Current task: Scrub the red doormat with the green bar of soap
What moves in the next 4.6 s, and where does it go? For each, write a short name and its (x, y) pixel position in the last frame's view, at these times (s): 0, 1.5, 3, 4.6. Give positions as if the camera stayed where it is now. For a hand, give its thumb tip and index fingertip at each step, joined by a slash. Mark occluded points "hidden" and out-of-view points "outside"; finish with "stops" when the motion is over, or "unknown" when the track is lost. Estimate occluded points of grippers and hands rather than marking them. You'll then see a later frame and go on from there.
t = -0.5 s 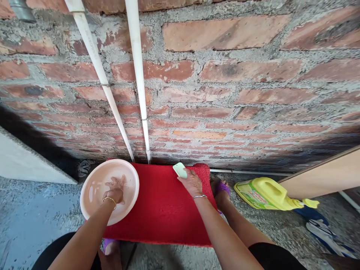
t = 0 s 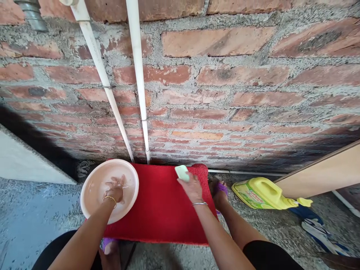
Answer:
pale green bar of soap: (183, 173) (154, 183) (196, 209) (204, 229)
right hand: (178, 179)/(183, 173) (153, 193)/(155, 183) (191, 212)/(196, 215) (205, 242)/(209, 238)

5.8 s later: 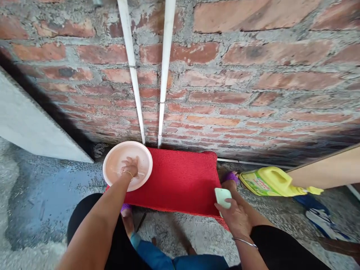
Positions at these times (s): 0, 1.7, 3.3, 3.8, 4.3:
pale green bar of soap: (224, 201) (221, 183) (154, 152) (202, 156) (173, 160)
right hand: (215, 203)/(220, 200) (214, 181)/(221, 182) (153, 157)/(155, 154) (199, 160)/(203, 157) (171, 163)/(175, 160)

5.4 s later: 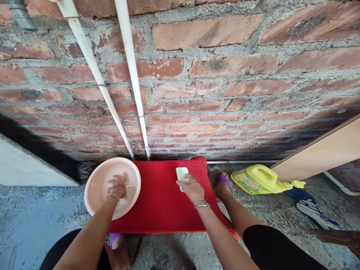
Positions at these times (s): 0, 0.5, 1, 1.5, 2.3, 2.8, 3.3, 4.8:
pale green bar of soap: (183, 178) (163, 182) (209, 189) (146, 197) (186, 209) (155, 218) (221, 225) (192, 214)
left hand: (126, 200)/(124, 174) (127, 201)/(123, 174) (125, 200)/(124, 174) (128, 199)/(124, 173) (126, 195)/(126, 181) (127, 197)/(131, 190) (127, 196)/(131, 188) (161, 185)/(154, 194)
right hand: (178, 181)/(183, 178) (162, 191)/(165, 184) (201, 190)/(206, 190) (144, 209)/(147, 200) (182, 215)/(186, 213) (156, 236)/(157, 222) (208, 223)/(211, 222) (188, 217)/(191, 218)

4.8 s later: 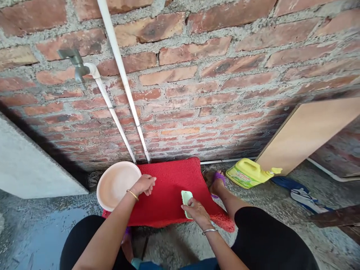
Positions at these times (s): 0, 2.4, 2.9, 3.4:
pale green bar of soap: (187, 202) (183, 200) (160, 192) (179, 190)
right hand: (184, 205)/(187, 206) (181, 203)/(183, 204) (157, 197)/(160, 195) (174, 193)/(178, 193)

